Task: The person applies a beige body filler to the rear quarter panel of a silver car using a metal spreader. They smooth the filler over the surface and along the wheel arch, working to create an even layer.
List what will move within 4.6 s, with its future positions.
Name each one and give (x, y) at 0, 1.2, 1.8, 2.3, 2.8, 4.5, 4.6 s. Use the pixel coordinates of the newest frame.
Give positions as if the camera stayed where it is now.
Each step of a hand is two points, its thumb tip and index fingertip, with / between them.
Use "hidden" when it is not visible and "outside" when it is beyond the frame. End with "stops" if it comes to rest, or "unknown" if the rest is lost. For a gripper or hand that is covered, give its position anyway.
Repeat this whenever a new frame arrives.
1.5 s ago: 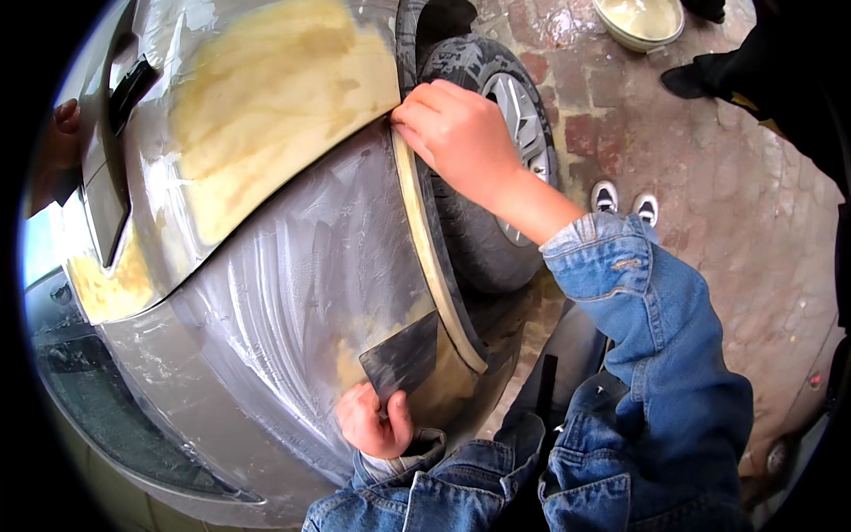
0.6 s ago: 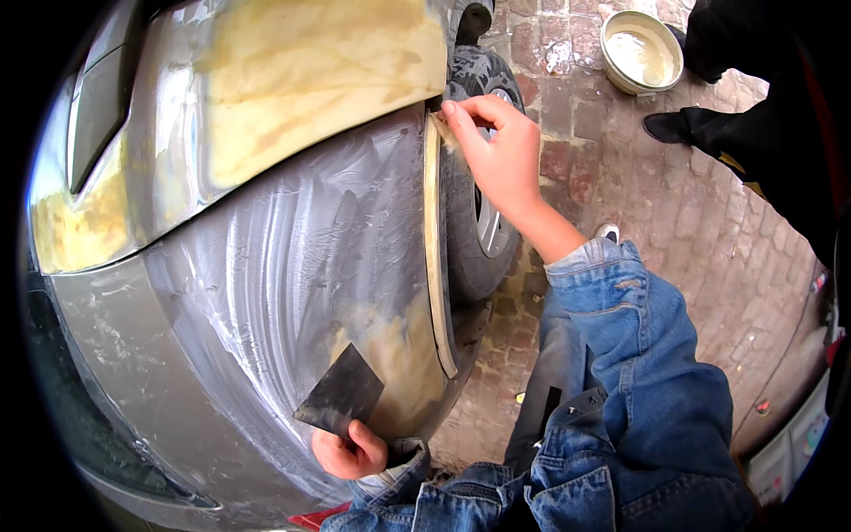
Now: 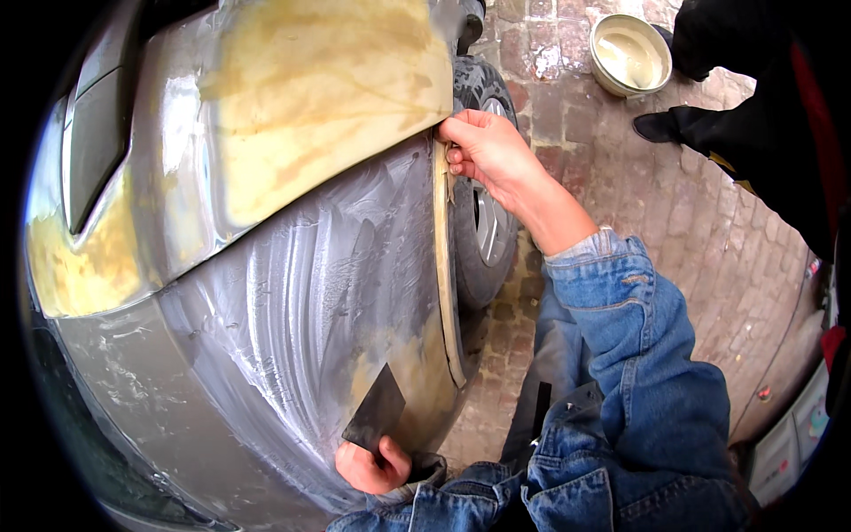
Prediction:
flat metal spreader: (376, 410) (373, 430) (374, 424) (377, 421) (380, 420) (394, 429) (394, 428)
left hand: (384, 436)/(368, 429) (380, 450)/(362, 433) (380, 450)/(364, 434) (381, 447)/(371, 437) (382, 443)/(376, 439) (400, 446)/(391, 443) (400, 445)/(392, 444)
right hand: (437, 128)/(445, 135) (432, 133)/(437, 137) (434, 132)/(437, 133) (433, 132)/(438, 136) (435, 138)/(441, 143) (451, 147)/(455, 129) (453, 147)/(454, 131)

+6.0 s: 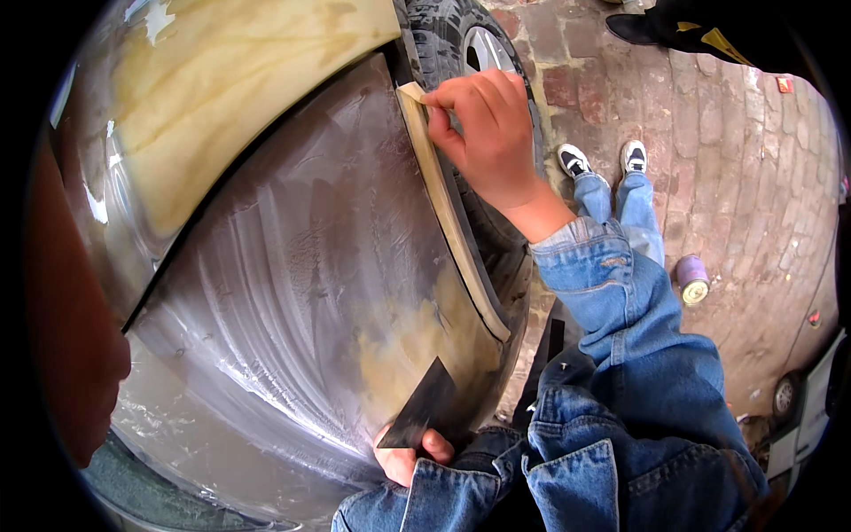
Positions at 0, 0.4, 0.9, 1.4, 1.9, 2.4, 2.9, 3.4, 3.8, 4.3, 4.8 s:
beige masking tape strip: (447, 215) (444, 218) (445, 227) (448, 226) (441, 228) (445, 232) (443, 223) (442, 226) (445, 224) (439, 231) (440, 234)
right hand: (440, 105)/(442, 104) (440, 71)/(442, 61) (399, 84)/(404, 90) (399, 85)/(401, 90) (395, 85)/(397, 89) (391, 82)/(405, 89) (415, 90)/(412, 65) (423, 104)/(419, 91) (433, 92)/(433, 86) (393, 92)/(409, 104) (396, 95)/(409, 101)

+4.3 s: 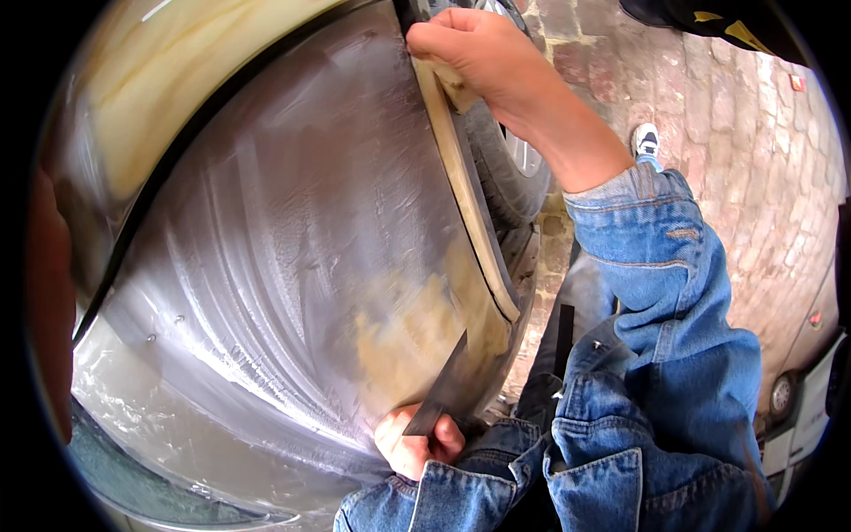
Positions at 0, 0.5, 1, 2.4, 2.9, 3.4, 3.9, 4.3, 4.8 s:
flat metal spreader: (440, 390) (444, 394) (450, 395) (442, 390) (440, 390) (441, 388) (431, 382) (419, 372) (428, 367)
beige masking tape strip: (460, 190) (461, 194) (462, 188) (466, 194) (466, 197) (472, 207) (472, 220) (472, 224) (476, 227)
left hand: (444, 412)/(433, 400) (446, 408)/(438, 407) (449, 408)/(440, 408) (443, 419)/(432, 386) (446, 407)/(438, 402) (446, 408)/(436, 404) (436, 409)/(421, 398) (427, 408)/(415, 399) (431, 404)/(424, 384)
right hand: (411, 38)/(427, 53) (414, 43)/(428, 50) (432, 53)/(429, 28) (451, 74)/(455, 66) (474, 100)/(472, 93) (481, 144)/(488, 136) (500, 192)/(512, 183) (547, 180)/(544, 173) (447, 99)/(453, 100)

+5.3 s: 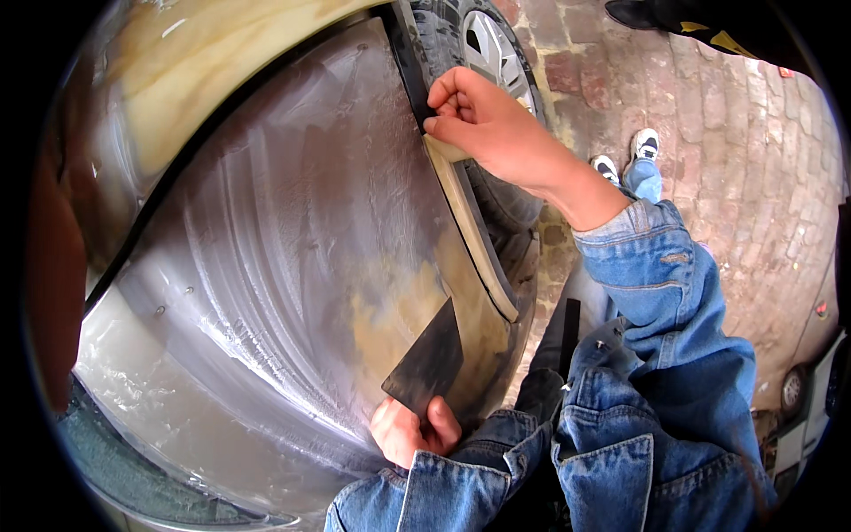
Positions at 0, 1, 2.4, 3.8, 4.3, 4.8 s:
flat metal spreader: (428, 360) (442, 361) (400, 376) (410, 384) (406, 390) (400, 386)
beige masking tape strip: (464, 223) (466, 223) (472, 245) (482, 235) stops
left hand: (426, 401)/(422, 373) (441, 392)/(430, 388) (417, 410)/(404, 399) (434, 425)/(411, 417) (426, 424)/(418, 416) (423, 419)/(413, 409)
right hand: (426, 126)/(433, 112) (461, 159)/(451, 115) (456, 144)/(470, 140) (443, 136)/(466, 114) (460, 136)/(463, 126) (479, 162)/(487, 159)

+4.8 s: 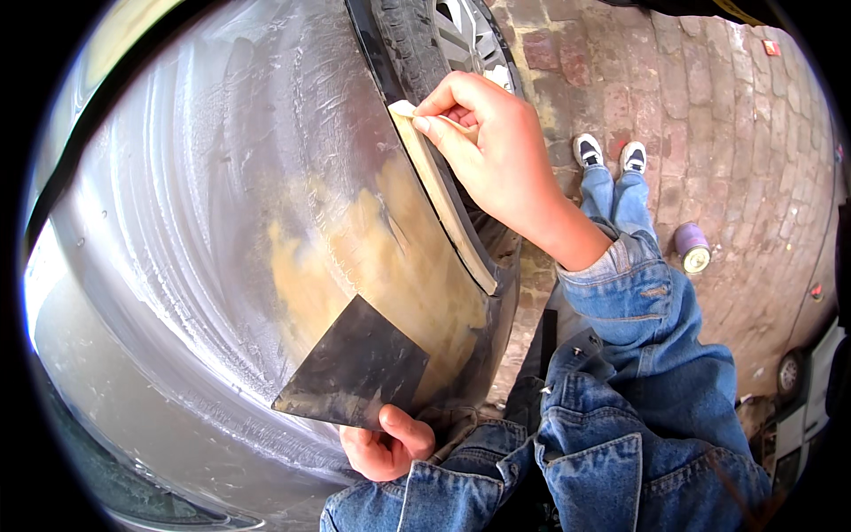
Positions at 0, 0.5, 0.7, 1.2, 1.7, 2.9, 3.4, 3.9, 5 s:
flat metal spreader: (355, 368) (357, 369) (373, 354) (402, 365) (439, 308) (514, 63) (472, 57) (461, 64) (462, 83)
left hand: (380, 404)/(371, 394) (380, 404)/(378, 398) (386, 394)/(383, 390) (390, 419)/(385, 381) (430, 402)/(378, 386) (432, 379)/(428, 369) (437, 378)/(437, 369) (435, 388)/(435, 377) (440, 390)/(437, 379)
right hand: (426, 120)/(435, 117) (443, 140)/(445, 128) (462, 189)/(458, 163) (440, 317)/(436, 293) (453, 344)/(443, 292) (449, 70)/(427, 78) (403, 67)/(399, 93) (385, 78)/(387, 94) (386, 98)/(394, 115)

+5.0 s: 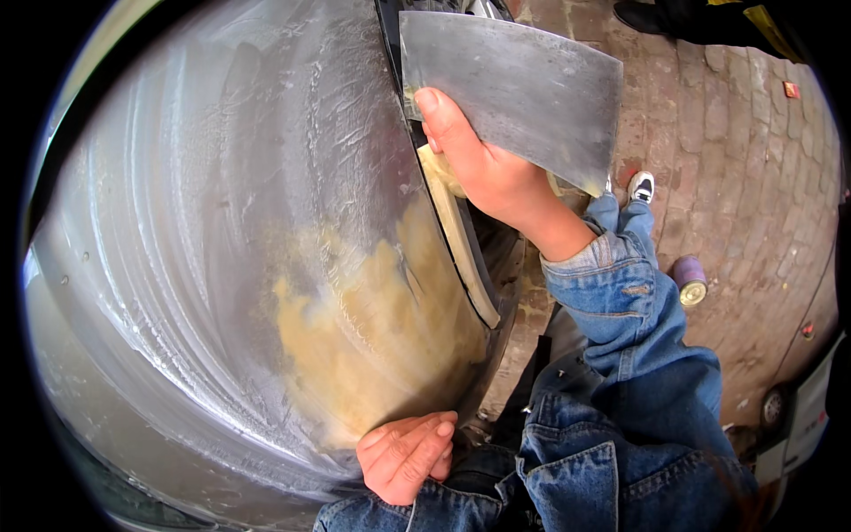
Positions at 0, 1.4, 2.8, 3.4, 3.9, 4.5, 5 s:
flat metal spreader: (513, 96) (527, 91) (497, 144) (507, 154) (540, 137) (507, 208) (537, 185)
beige masking tape strip: (453, 234) (455, 234) (474, 278) (474, 280) (452, 238) (489, 300) (452, 248)
right hand: (423, 100)/(426, 121) (441, 107)/(435, 123) (414, 154)/(424, 148) (420, 170)/(426, 144) (464, 165)/(465, 155) (436, 189)/(441, 168) (455, 212)/(455, 198)

